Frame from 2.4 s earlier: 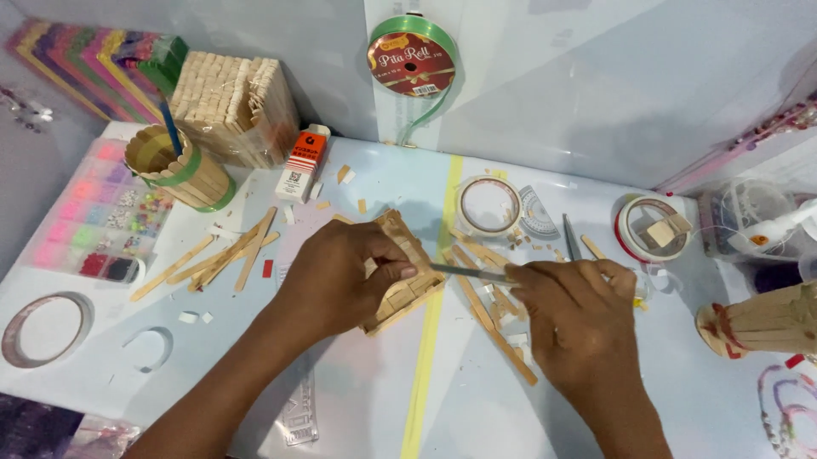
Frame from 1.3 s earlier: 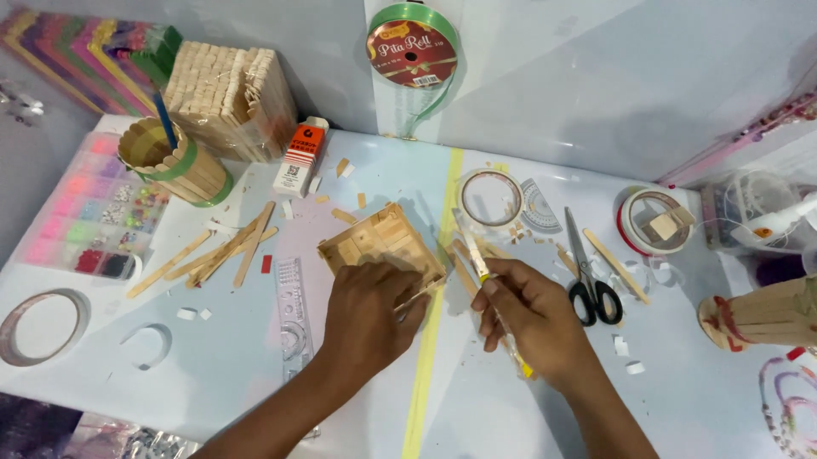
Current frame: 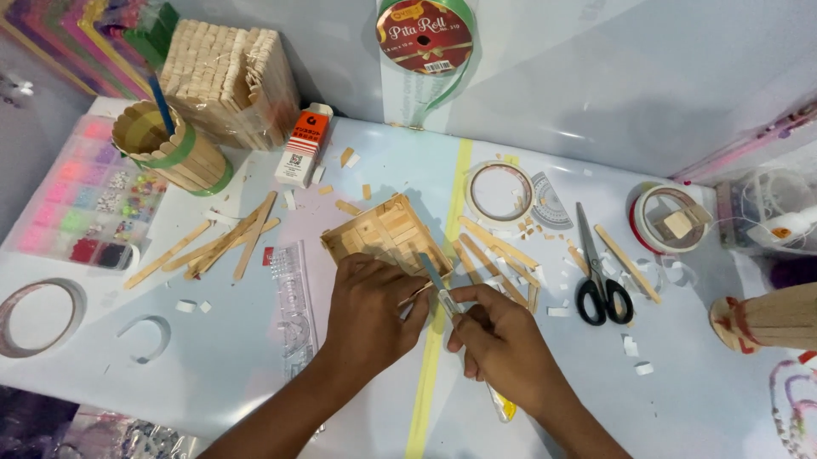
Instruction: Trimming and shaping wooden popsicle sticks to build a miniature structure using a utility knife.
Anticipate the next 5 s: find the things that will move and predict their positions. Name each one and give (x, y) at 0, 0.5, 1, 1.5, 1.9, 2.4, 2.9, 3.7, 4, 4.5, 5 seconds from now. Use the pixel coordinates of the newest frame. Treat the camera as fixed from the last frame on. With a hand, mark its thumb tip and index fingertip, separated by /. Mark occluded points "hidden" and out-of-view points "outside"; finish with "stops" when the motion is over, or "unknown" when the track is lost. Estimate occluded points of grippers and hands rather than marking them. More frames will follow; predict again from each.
square popsicle-stick tray: (386, 251) (363, 226) (364, 227) (371, 239) (370, 240) (373, 239) (373, 240) (375, 237) (376, 236) (375, 237) (391, 261)
clear and yellow utility knife: (466, 334) (493, 313) (491, 316) (456, 328) (454, 322) (451, 324) (454, 322) (456, 324) (454, 326) (456, 325) (520, 295)
left hand: (424, 288)/(422, 296) (383, 249)/(379, 239) (391, 259)/(386, 251) (415, 281)/(417, 278) (418, 278)/(416, 279) (414, 280)/(421, 275) (417, 281)/(415, 283) (419, 281)/(423, 274) (420, 282)/(426, 274) (418, 280)/(419, 281) (398, 256)/(407, 244)
right hand: (465, 323)/(446, 303) (495, 307)/(483, 277) (493, 309)/(480, 280) (453, 311)/(439, 301) (448, 310)/(441, 293) (449, 308)/(438, 294) (447, 304)/(433, 290) (448, 308)/(434, 291) (444, 305)/(430, 295) (450, 304)/(435, 293) (512, 289)/(496, 280)

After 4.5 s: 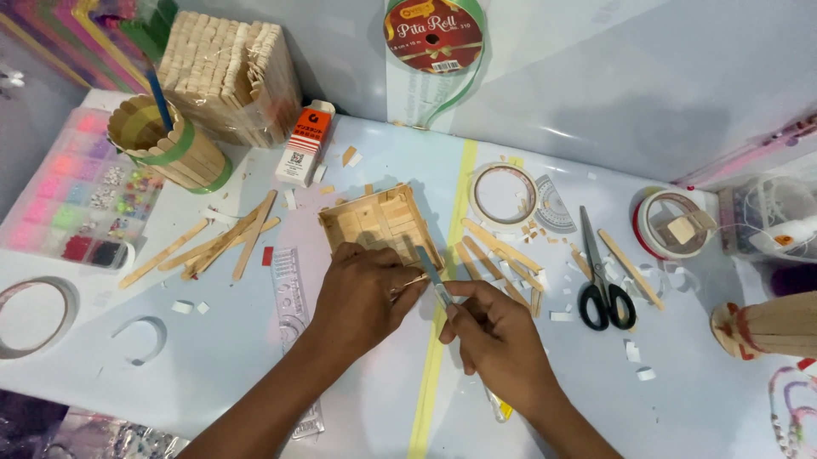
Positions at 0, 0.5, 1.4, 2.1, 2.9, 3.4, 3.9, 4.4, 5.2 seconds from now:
square popsicle-stick tray: (379, 238) (396, 264) (432, 324) (465, 329) (476, 308) (477, 307) (479, 304) stops
clear and yellow utility knife: (461, 329) (526, 300) (575, 283) (484, 323) (451, 335) stops
left hand: (422, 284)/(423, 284) (403, 259)/(412, 247) (408, 259)/(404, 270) (427, 294)/(424, 291) (412, 290)/(418, 290) (412, 284)/(421, 293) (409, 285)/(419, 296) (411, 285)/(419, 292) (417, 282)/(420, 294)
right hand: (454, 308)/(439, 297) (518, 294)/(501, 284) (566, 273)/(550, 258) (467, 320)/(464, 295) (426, 313)/(434, 312) (429, 315)/(430, 307) (437, 321)/(437, 308) (430, 316)/(434, 308) (438, 319)/(435, 300)

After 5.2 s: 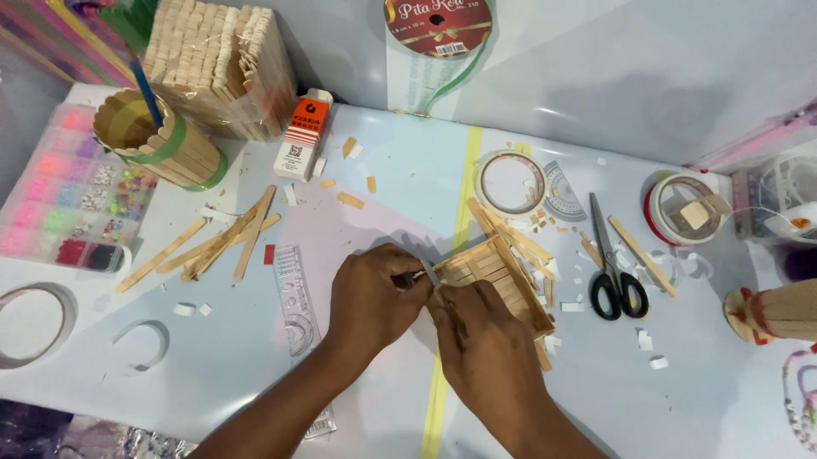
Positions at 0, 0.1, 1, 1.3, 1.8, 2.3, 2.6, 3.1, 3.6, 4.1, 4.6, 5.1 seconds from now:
square popsicle-stick tray: (490, 296) (490, 298) (494, 293) (494, 292) (474, 306) (482, 308) stops
clear and yellow utility knife: (458, 333) (459, 334) (457, 327) (461, 330) (514, 284) (539, 279) (542, 280) (535, 292) (517, 352) (506, 357) (501, 358) (499, 358)
left hand: (424, 278)/(427, 290) (424, 277)/(424, 295) (422, 276)/(428, 287) (420, 279)/(428, 291) (431, 280)/(434, 258) (425, 268)/(435, 278) (404, 274)/(425, 289) (392, 237)/(391, 231) (432, 281)/(439, 262) stops
right hand: (447, 315)/(443, 297) (442, 313)/(444, 297) (438, 300)/(443, 289) (444, 310)/(444, 298) (499, 286)/(497, 260) (528, 270)/(529, 239) (533, 270)/(530, 239) (523, 289)/(503, 270) (495, 315)/(489, 325) (475, 314)/(477, 331) (472, 315)/(472, 324) (467, 313)/(462, 308)

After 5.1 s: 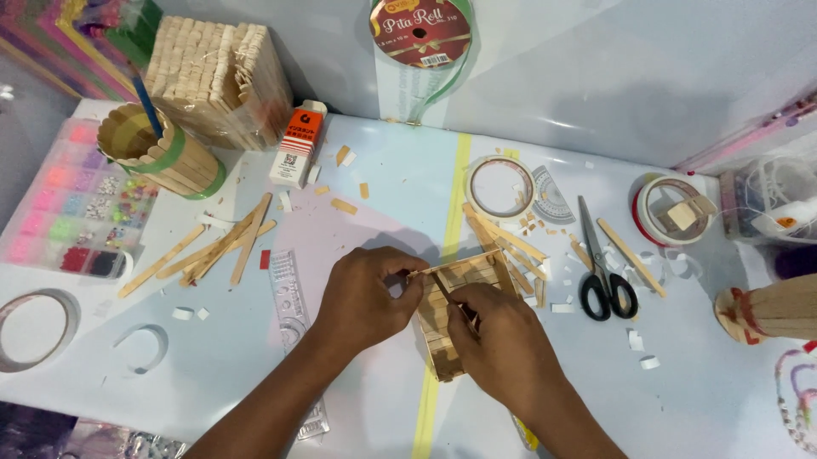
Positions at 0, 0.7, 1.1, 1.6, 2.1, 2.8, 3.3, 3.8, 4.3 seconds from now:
clear and yellow utility knife: (486, 357) (468, 371) (472, 364) (476, 367) (474, 368) (476, 365) (475, 369) (477, 368) (513, 358)
right hand: (455, 313)/(451, 309) (439, 301)/(437, 300) (446, 298)/(434, 298) (447, 300)/(438, 307) (446, 300)/(436, 302) (444, 297)/(429, 297) (448, 300)/(438, 304) (446, 298)/(434, 305) (479, 279)/(465, 282)

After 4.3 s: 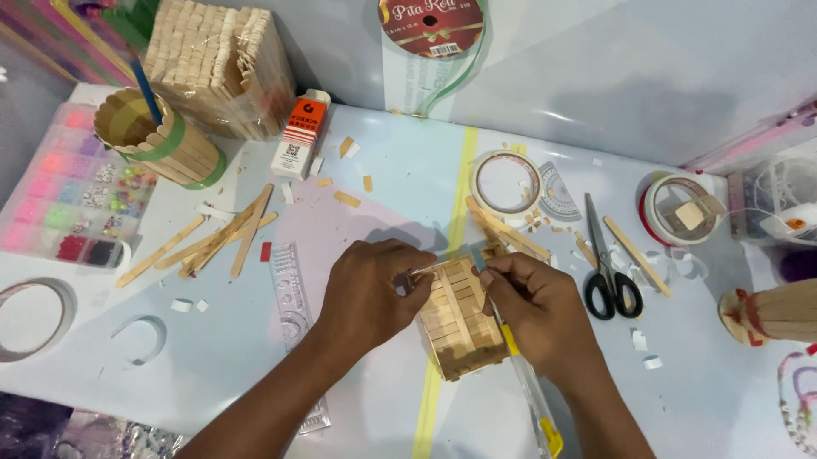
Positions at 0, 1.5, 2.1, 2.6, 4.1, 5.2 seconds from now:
square popsicle-stick tray: (465, 316) (468, 314) (468, 313) (471, 314) (487, 288) (396, 288)
clear and yellow utility knife: (518, 357) (540, 344) (546, 330) (561, 307) (555, 313) (504, 329)
left hand: (427, 278)/(433, 260) (422, 257)/(426, 256) (428, 283)/(423, 255) (429, 270)/(430, 259) (340, 313)/(409, 192) (364, 233)/(370, 189)
right hand: (486, 276)/(471, 278) (516, 270)/(498, 273) (525, 262)/(505, 262) (538, 258)/(529, 272) (531, 239)/(522, 260) (453, 336)/(464, 334)

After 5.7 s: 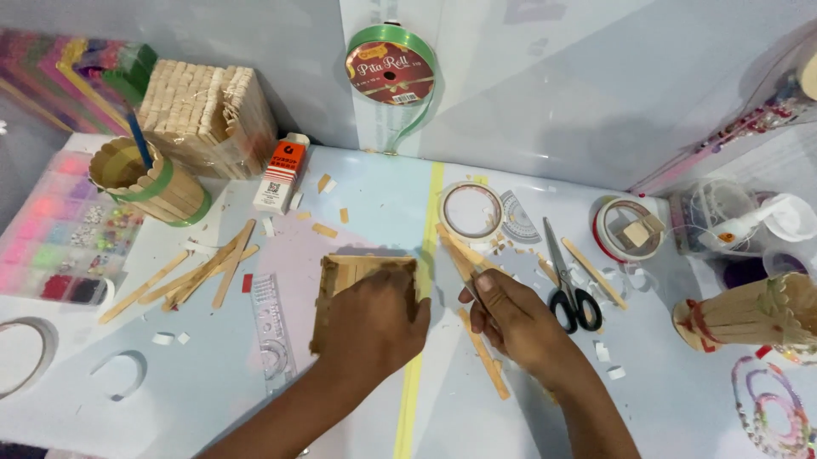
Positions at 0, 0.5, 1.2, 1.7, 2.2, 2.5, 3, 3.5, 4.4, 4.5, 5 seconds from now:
square popsicle-stick tray: (366, 303) (374, 267) stops
clear and yellow utility knife: (508, 325) (483, 365) (465, 374) stops
left hand: (419, 301)/(398, 309) (422, 299)/(408, 312) (418, 300)/(407, 318) (419, 299)/(423, 297) (417, 301)/(406, 319) (415, 300)/(404, 320) (418, 304)/(420, 295) (419, 304)/(419, 297) (418, 307)/(422, 300) stops
right hand: (482, 272)/(462, 307) (453, 308)/(439, 328) (438, 308)/(426, 322) stops

